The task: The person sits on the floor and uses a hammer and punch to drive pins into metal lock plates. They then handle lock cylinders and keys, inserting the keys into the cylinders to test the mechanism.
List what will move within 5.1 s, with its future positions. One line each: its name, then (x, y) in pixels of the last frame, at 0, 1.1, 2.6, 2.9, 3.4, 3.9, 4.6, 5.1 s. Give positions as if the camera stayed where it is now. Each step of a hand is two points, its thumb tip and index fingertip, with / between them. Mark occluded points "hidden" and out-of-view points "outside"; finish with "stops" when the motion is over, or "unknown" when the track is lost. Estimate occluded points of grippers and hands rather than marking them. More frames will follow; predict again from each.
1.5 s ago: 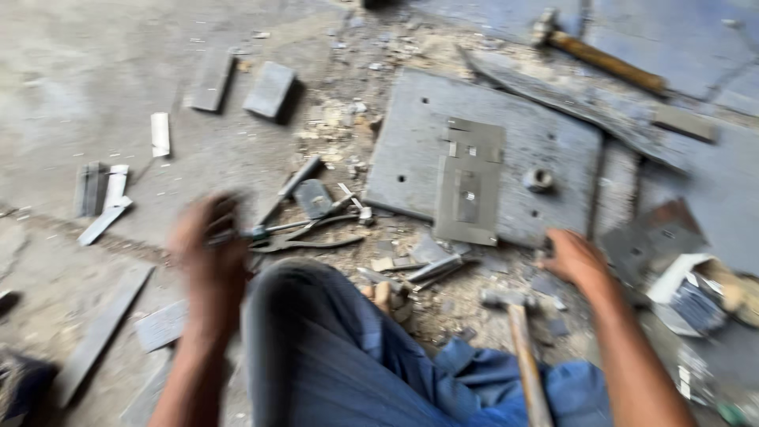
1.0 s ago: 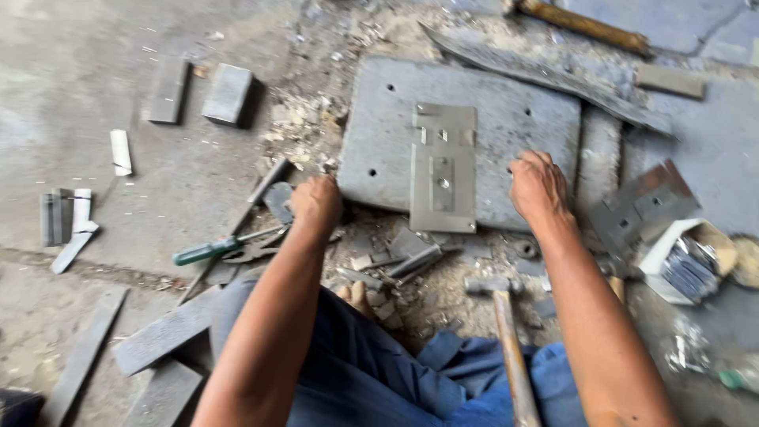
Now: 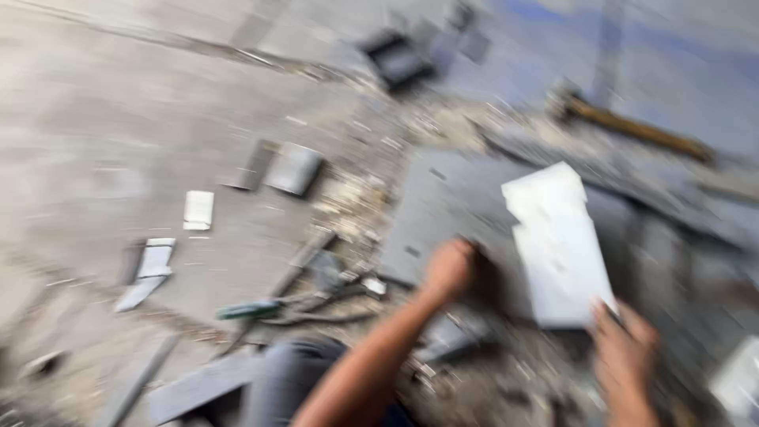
grey metal lock plate: (557, 247) (526, 274) (518, 286) (508, 296) stops
long pointed steel punch: hidden hidden hidden hidden (487, 380) (522, 236) (493, 243) (544, 276)
small steel nut: hidden hidden hidden (593, 338) (602, 399) stops
left hand: (468, 257)/(469, 255) (496, 255)/(496, 262) (484, 311)/(472, 323) (473, 346)/(461, 349) (468, 374)/(460, 356) (512, 261)/(518, 256) (509, 260)/(505, 245) (538, 284)/(538, 284)
right hand: (597, 304)/(594, 299) (568, 341)/(564, 324) (571, 333)/(574, 328) (567, 333)/(577, 329) outside/(516, 416) outside outside outside

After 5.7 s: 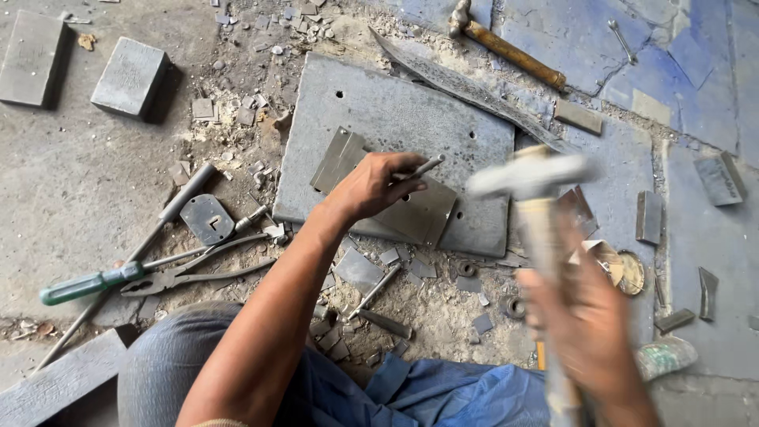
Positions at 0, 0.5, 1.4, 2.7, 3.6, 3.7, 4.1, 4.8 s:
grey metal lock plate: (394, 199) (394, 199) (394, 199) (394, 199) (352, 189) (353, 188) (352, 189) (351, 196)
large hammer with pale worn handle: (548, 273) (524, 278) (677, 238) (453, 328) (453, 328) (453, 328) (453, 328) (486, 380)
long pointed steel punch: (415, 173) (420, 178) (422, 177) (308, 95) (301, 109) (306, 113) (325, 135) (343, 145)
left hand: (423, 183)/(425, 164) (430, 192)/(427, 185) (427, 189)/(426, 180) (308, 84)/(313, 80) (306, 96)/(290, 92) (315, 101)/(294, 92) (340, 131)/(320, 120) (353, 141)/(336, 129)
right hand: (532, 280)/(559, 223) (501, 270)/(516, 203) (675, 257)/(642, 254) (425, 224)/(441, 203) (406, 197)/(401, 205) (405, 197)/(403, 201) (400, 200)/(402, 205) (454, 346)/(444, 327)

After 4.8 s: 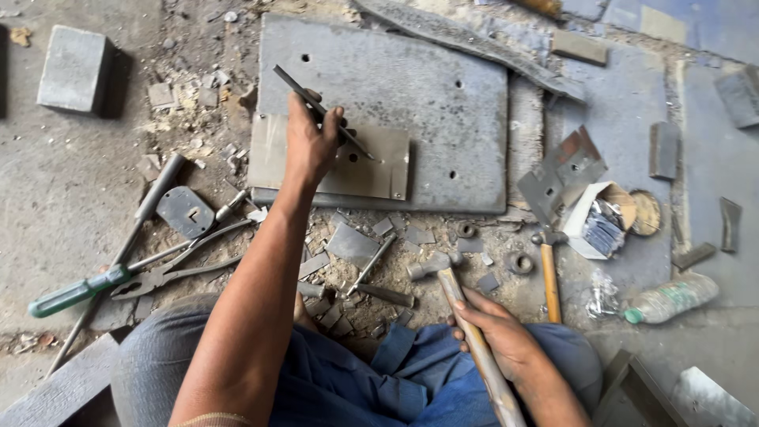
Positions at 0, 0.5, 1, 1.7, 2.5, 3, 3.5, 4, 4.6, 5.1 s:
grey metal lock plate: (338, 160) (338, 160) (338, 160) (338, 160) (338, 160) (291, 167) (288, 132) (338, 104) (370, 149) (370, 149)
large hammer with pale worn handle: (474, 338) (752, 350) (747, 243) (699, 173) (566, 183) (460, 331) (456, 324) stops
long pointed steel punch: (325, 114) (411, 144) (409, 141) (405, 145) (398, 142) (345, 109) (250, 82) (343, 89) (373, 226) (373, 226)
left hand: (336, 109)/(315, 98) (415, 156)/(401, 145) (411, 154)/(397, 144) (405, 156)/(395, 148) (403, 156)/(389, 148) (358, 122)/(352, 90) (252, 99)/(253, 96) (332, 100)/(327, 105) (382, 201)/(369, 196) (241, 191)/(235, 190)
right hand: (461, 307)/(450, 290) (623, 254)/(654, 197) (606, 222)/(637, 150) (555, 196)/(555, 176) (527, 183)/(571, 109) (455, 329)/(455, 299) (359, 181)/(347, 152) (444, 286)/(449, 255) (443, 284)/(446, 255) (440, 278)/(443, 251)

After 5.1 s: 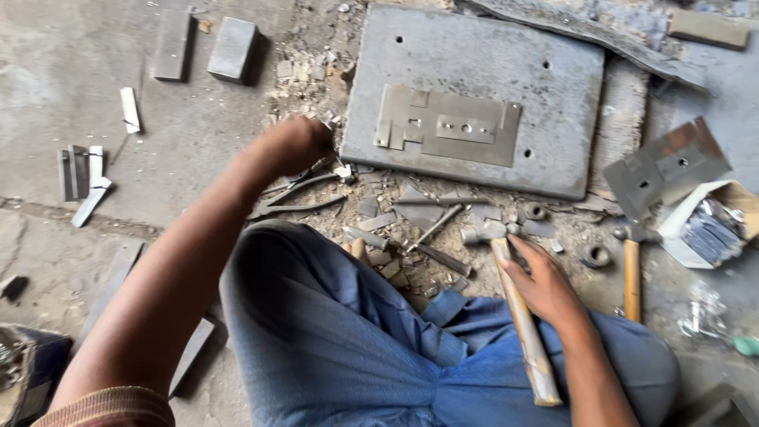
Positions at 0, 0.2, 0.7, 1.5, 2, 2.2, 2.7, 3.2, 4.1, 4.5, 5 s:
grey metal lock plate: (448, 126) (448, 126) (448, 126) (448, 126) (448, 126) (448, 126) (448, 126) (444, 128) (444, 181) stops
large hammer with pale worn handle: (521, 311) (521, 311) (521, 311) (521, 294) (522, 302) (527, 306) (532, 306) (513, 318) stops
long pointed steel punch: (441, 200) (441, 200) (441, 200) (441, 200) (441, 200) (441, 200) (441, 200) (428, 206) (531, 193) (525, 191) (476, 149)
short dark steel chisel: (446, 261) (446, 261) (472, 232) (457, 59) (473, 142) (458, 183) (443, 196) (404, 230) stops
left hand: (330, 153)/(327, 153) (381, 214)/(379, 203) (436, 259)/(441, 254) (451, 85)/(447, 63) (448, 167)/(450, 153) (432, 201)/(434, 190) (417, 208)/(436, 189) (440, 160)/(439, 113) (437, 217)/(446, 153) (435, 222)/(444, 155) (437, 224)/(446, 156)
right hand: (505, 263)/(514, 238) (502, 261)/(515, 237) (496, 259)/(511, 233) (497, 259)/(507, 245) (490, 258)/(502, 242) (488, 260)/(497, 244) (497, 254)/(510, 239) (481, 212)/(463, 197) (557, 192)/(561, 187) (548, 189)/(555, 185) (485, 160)/(480, 156)

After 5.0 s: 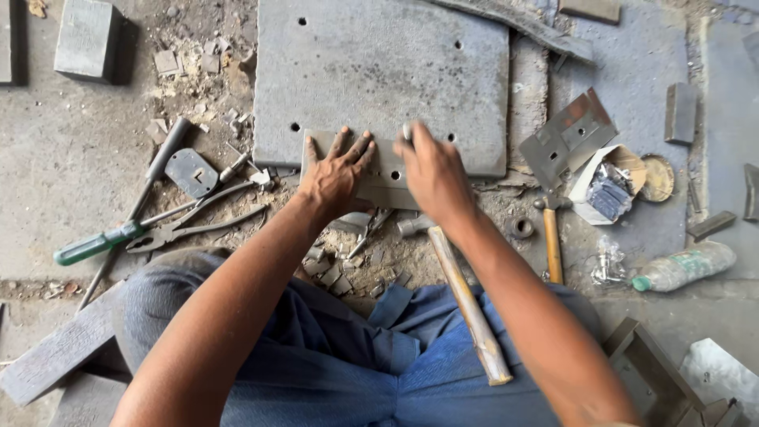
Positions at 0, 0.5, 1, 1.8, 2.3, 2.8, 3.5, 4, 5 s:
grey metal lock plate: (377, 171) (373, 169) (375, 176) (375, 173) (378, 175) (374, 175) (375, 176) (389, 164) (375, 151)
long pointed steel punch: (408, 136) (427, 206) (465, 170) (417, 199) (436, 173) (415, 165) (421, 190) (330, 163) hidden
left hand: (374, 213)/(373, 142) (368, 203)/(367, 144) (373, 211)/(375, 145) (371, 210)/(369, 145) (369, 215)/(374, 146) (369, 211)/(372, 144) (361, 201)/(375, 135) (365, 201)/(375, 153) (369, 192)/(369, 114)
right hand: (416, 145)/(410, 142) (431, 223)/(428, 215) (471, 163)/(473, 163) (405, 233)/(398, 218) (433, 170)/(432, 169) (411, 161)/(414, 162) (418, 191)/(418, 192) (355, 156)/(349, 153) (465, 250)/(470, 239)

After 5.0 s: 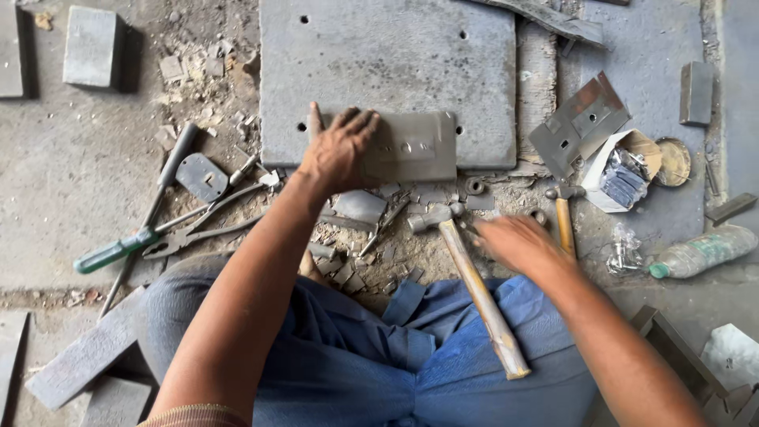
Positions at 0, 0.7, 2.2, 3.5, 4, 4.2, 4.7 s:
grey metal lock plate: (384, 147) (377, 125) (388, 106) (405, 27) stops
dark rust-stained lock plate: (578, 123) (578, 123) (578, 123) (362, 54) (359, 41) (379, 21) (394, 116)
small hammer with yellow handle: (565, 223) (597, 226) (508, 206) (524, 197) stops
small steel nut: (476, 186) (476, 186) hidden hidden (406, 137) (389, 117) hidden
left hand: (380, 188)/(377, 110) (380, 163)/(363, 91) (377, 144)/(363, 76) (357, 48)/(359, 52) (341, 43)/(341, 47) (348, 46)/(353, 40) (399, 143)/(399, 139)
right hand: (477, 243)/(482, 232) (590, 234)/(601, 227) (489, 178)/(488, 156) (478, 172)/(476, 169) (404, 144)/(408, 137) (384, 129)/(394, 112) (479, 209)/(489, 190)

